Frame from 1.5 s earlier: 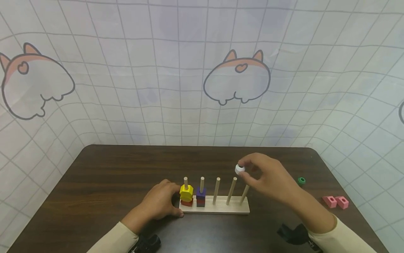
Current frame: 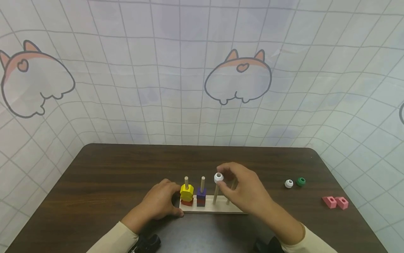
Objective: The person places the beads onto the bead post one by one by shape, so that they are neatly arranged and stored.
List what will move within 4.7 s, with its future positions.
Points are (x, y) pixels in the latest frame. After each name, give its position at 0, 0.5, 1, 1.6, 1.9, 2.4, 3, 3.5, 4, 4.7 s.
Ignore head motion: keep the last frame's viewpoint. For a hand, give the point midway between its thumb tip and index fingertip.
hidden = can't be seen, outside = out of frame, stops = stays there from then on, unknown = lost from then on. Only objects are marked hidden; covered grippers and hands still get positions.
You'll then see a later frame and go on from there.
white round bead: (218, 178) (218, 184) (216, 192) (215, 200) stops
right hand: (217, 175) (220, 173) (223, 178) (220, 184) (218, 187) (226, 197) (249, 203) (277, 184) (283, 180) (278, 178)

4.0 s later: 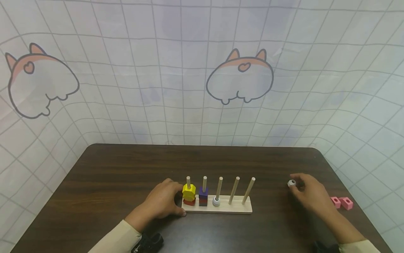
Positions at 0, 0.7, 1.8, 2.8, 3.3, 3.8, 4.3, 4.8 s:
white round bead: (292, 183) (285, 182) (264, 168) (237, 170) (227, 172) (222, 175) (221, 179) (220, 182)
right hand: (286, 180) (281, 178) (261, 166) (236, 169) (226, 171) (221, 174) stops

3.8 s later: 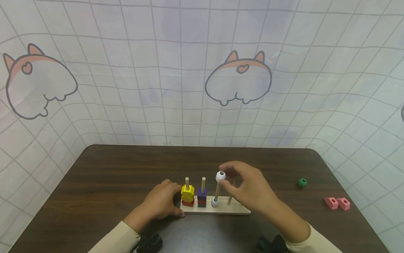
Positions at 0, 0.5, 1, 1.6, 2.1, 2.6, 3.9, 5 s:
white round bead: (220, 176) (219, 180) (219, 183) (217, 192) (216, 197) stops
right hand: (220, 175) (219, 176) (221, 174) (223, 177) (221, 183) (223, 194) (271, 190) (293, 177)

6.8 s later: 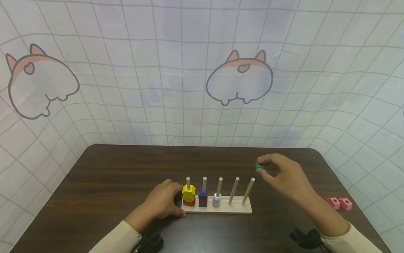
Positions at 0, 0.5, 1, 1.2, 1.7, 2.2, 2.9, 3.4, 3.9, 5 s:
green round bead: (259, 166) (247, 168) (232, 172) (227, 173) (221, 177) (220, 183) (218, 192) stops
right hand: (256, 166) (244, 168) (231, 172) (226, 173) (219, 177) (219, 175) (224, 177) (223, 189) (233, 206) (316, 193)

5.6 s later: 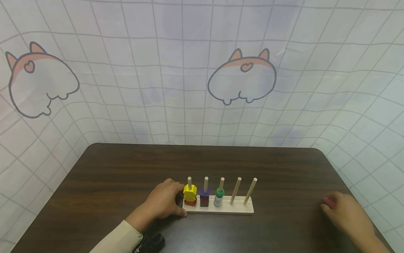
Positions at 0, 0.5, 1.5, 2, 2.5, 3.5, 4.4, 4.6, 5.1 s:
pink trapezoid bead: (329, 202) (314, 197) (287, 190) (273, 179) (262, 169) (239, 174) (239, 177) (238, 181) (235, 190)
right hand: (320, 198) (307, 193) (283, 186) (271, 177) (262, 170) (240, 175) (239, 178) (239, 181) (236, 188)

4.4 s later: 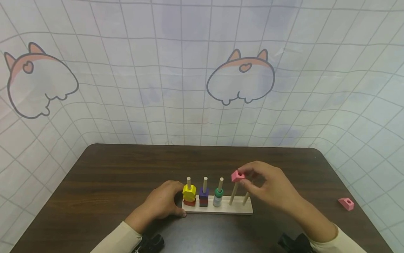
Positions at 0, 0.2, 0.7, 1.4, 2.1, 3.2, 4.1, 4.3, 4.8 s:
pink trapezoid bead: (238, 176) (237, 181) (234, 190) (230, 202) stops
pink trapezoid bead: (347, 204) (347, 204) (347, 204) (347, 204) (347, 204) (347, 204) (341, 202) (332, 199) (304, 185)
right hand: (237, 178) (238, 181) (234, 188) (231, 200) (258, 192) (327, 189) (331, 195) (322, 192) (296, 182)

